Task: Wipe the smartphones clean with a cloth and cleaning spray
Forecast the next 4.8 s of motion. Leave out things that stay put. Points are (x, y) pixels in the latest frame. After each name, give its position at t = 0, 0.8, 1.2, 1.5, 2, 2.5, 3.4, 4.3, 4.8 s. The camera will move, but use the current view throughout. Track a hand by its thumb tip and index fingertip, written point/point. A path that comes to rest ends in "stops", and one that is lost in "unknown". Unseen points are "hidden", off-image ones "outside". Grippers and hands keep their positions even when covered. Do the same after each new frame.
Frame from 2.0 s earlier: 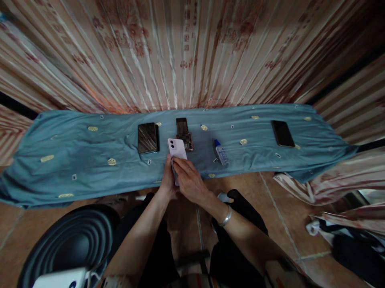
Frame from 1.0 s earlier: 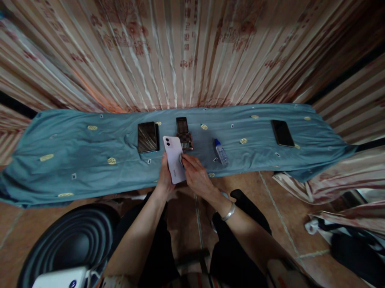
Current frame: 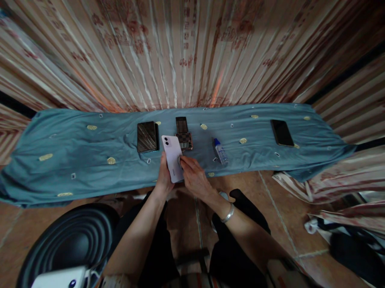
small gray cleaning cloth: (179, 160) (173, 163) (171, 165) (170, 165) (179, 161) (179, 162) (173, 166) (171, 169) (177, 164)
right hand: (185, 170)/(175, 161) (178, 173)/(168, 164) (178, 176)/(166, 167) (178, 175)/(167, 167) (185, 170)/(174, 163) (185, 171)/(176, 163) (179, 175)/(169, 167) (179, 177)/(168, 171) (184, 172)/(173, 166)

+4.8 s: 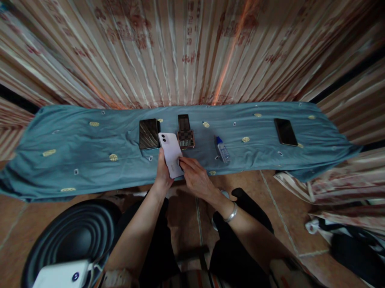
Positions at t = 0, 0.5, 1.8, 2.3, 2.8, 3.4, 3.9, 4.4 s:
lavender smartphone: (171, 154) (171, 154) (163, 157) (151, 157) (142, 160) (146, 162) (153, 162) (148, 160)
small gray cleaning cloth: (179, 162) (181, 162) (158, 173) (152, 173) (158, 176) (155, 178) (149, 181) (167, 179)
left hand: (161, 148)/(174, 145) (158, 147)/(174, 146) (149, 151)/(170, 155) (134, 156)/(157, 152) (125, 158)/(145, 150) (131, 160)/(149, 153) (138, 158)/(159, 156) (133, 156)/(152, 151)
right hand: (186, 170)/(174, 163) (188, 170)/(176, 162) (170, 188)/(155, 177) (166, 189)/(152, 176) (169, 182)/(154, 169) (162, 185)/(149, 175) (159, 192)/(144, 183) (170, 176)/(162, 169)

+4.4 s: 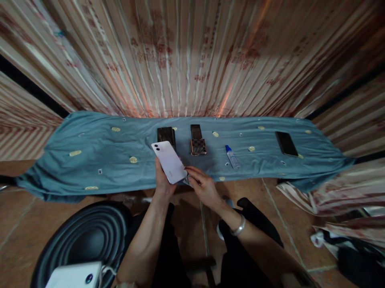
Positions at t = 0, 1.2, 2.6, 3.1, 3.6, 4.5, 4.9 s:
lavender smartphone: (169, 162) (195, 171) (195, 178) (189, 181) (178, 175) stops
small gray cleaning cloth: (186, 179) (203, 157) (201, 158) (193, 161) (186, 166) (181, 171) (179, 173)
left hand: (157, 157)/(173, 154) (187, 164)/(200, 165) (197, 172)/(194, 174) (183, 177)/(183, 174) (172, 172)/(172, 166) unknown
right hand: (189, 177)/(182, 170) (204, 158)/(199, 154) (204, 159)/(194, 154) (196, 161)/(187, 158) (191, 167)/(181, 162) (185, 191)/(172, 187) (187, 181)/(175, 173)

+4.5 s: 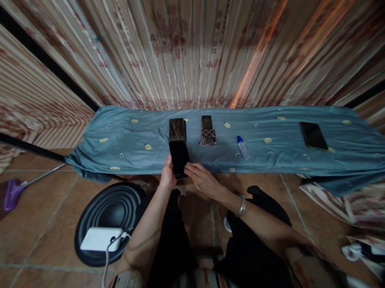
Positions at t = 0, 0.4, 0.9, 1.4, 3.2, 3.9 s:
lavender smartphone: (189, 162) (190, 162) (193, 164) (195, 168) (186, 160) (184, 156)
right hand: (192, 176)/(180, 172) (194, 168)/(184, 159) (195, 168)/(184, 158) (200, 160)/(192, 148) (201, 174)/(190, 161) (203, 178)/(194, 167)

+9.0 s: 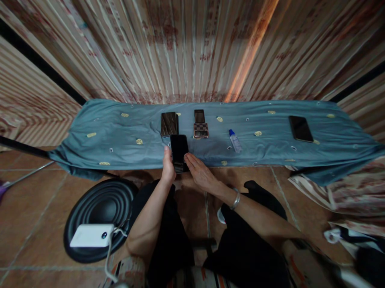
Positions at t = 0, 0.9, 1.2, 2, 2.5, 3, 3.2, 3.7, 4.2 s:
lavender smartphone: (180, 154) (175, 152) (175, 151) (182, 154) (187, 155) (190, 159) (190, 159) (187, 157) (185, 155)
small gray cleaning cloth: hidden hidden hidden hidden hidden hidden hidden (183, 150) (181, 157)
right hand: (193, 170)/(183, 158) (195, 177)/(182, 164) (191, 177)/(180, 165) (184, 176)/(173, 165) (186, 166)/(175, 155) (190, 156)/(180, 146) (193, 153)/(184, 143) (192, 158)/(181, 148) (189, 167)/(178, 156)

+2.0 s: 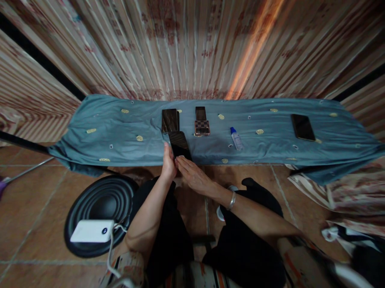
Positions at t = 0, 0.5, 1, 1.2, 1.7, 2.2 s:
lavender smartphone: (183, 151) (187, 153) (191, 157) (191, 157) (187, 154) (185, 152)
small gray cleaning cloth: hidden hidden hidden hidden (184, 147) (182, 155)
right hand: (184, 173)/(174, 163) (187, 163)/(176, 152) (191, 154)/(181, 143) (194, 151)/(185, 140) (192, 156)/(182, 145) (189, 164)/(179, 153)

